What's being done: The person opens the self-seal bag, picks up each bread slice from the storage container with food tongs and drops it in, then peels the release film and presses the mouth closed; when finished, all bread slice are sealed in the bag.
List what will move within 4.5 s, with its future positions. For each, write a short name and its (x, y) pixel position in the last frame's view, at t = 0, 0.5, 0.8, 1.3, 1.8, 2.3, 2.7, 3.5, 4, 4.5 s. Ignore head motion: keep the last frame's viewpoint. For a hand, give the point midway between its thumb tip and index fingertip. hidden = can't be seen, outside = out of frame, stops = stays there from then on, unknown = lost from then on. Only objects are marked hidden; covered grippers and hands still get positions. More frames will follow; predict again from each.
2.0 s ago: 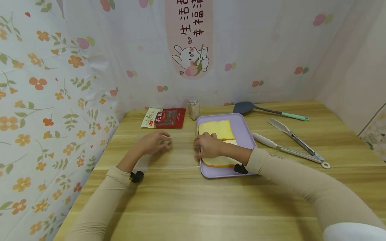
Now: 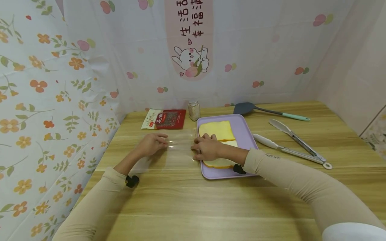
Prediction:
left hand: (169, 145) (168, 143) (168, 143) (166, 141) (163, 141) (163, 140) (161, 139) stops
right hand: (193, 154) (195, 153) (191, 152) (192, 155) (179, 156) (175, 156) (175, 158) (174, 155) (174, 158) (177, 154)

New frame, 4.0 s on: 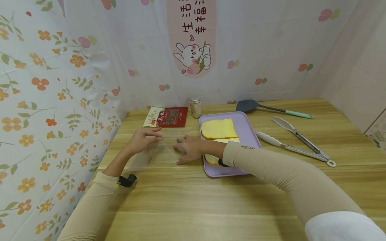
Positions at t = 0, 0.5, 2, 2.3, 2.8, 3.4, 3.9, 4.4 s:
right hand: (177, 156) (180, 152) (228, 132) (245, 130) (275, 134) (286, 140) (285, 139) (279, 140)

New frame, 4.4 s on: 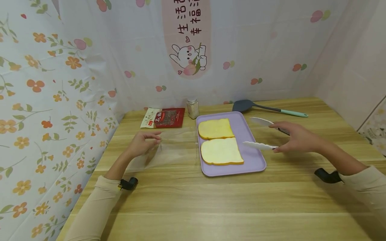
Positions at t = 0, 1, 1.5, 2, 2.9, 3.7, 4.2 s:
white-tipped food tongs: (286, 141) (274, 151) (274, 151) (273, 151) (270, 151) (262, 149) (262, 149)
right hand: (274, 139) (263, 151) (263, 152) (262, 151) (259, 152) (252, 152) (252, 151)

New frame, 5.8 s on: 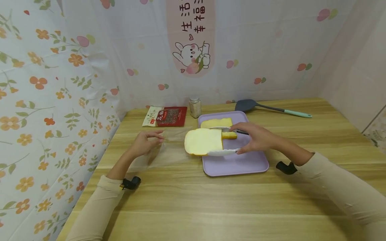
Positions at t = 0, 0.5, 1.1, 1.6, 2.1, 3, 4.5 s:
white-tipped food tongs: (245, 141) (245, 140) (237, 140) (229, 141) (220, 142) (205, 143) (200, 144)
pale cream bread slice: (203, 141) (205, 142) (197, 143) (190, 145) (182, 146) (169, 147) (165, 148)
right hand: (235, 143) (235, 143) (227, 143) (220, 144) (211, 145) (196, 145) (192, 146)

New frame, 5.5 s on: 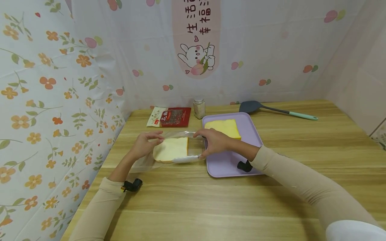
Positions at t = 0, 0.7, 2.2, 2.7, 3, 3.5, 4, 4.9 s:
white-tipped food tongs: (207, 147) (211, 147) (235, 144) (246, 141) (251, 137) (253, 133) (256, 130) (262, 128)
right hand: (198, 148) (203, 149) (227, 146) (238, 142) (242, 139) (245, 134) (248, 132) (253, 130)

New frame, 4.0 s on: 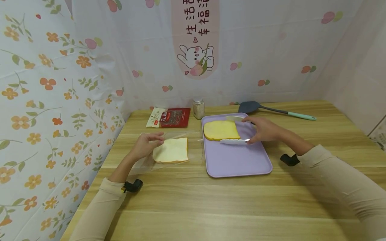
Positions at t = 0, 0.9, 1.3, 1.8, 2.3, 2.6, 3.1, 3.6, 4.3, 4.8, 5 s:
white-tipped food tongs: (255, 131) (261, 128) (261, 127) (259, 125) (257, 125) (256, 125) (258, 127) (259, 128) (259, 135) (250, 140) (245, 141)
yellow bread slice: (221, 130) (221, 130) (221, 130) (221, 130) (221, 130) (221, 130) (221, 131) (221, 132) (219, 135) (209, 142) (206, 143)
right hand: (246, 132) (252, 130) (252, 129) (251, 127) (248, 127) (247, 126) (249, 127) (251, 130) (253, 136) (242, 142) (239, 143)

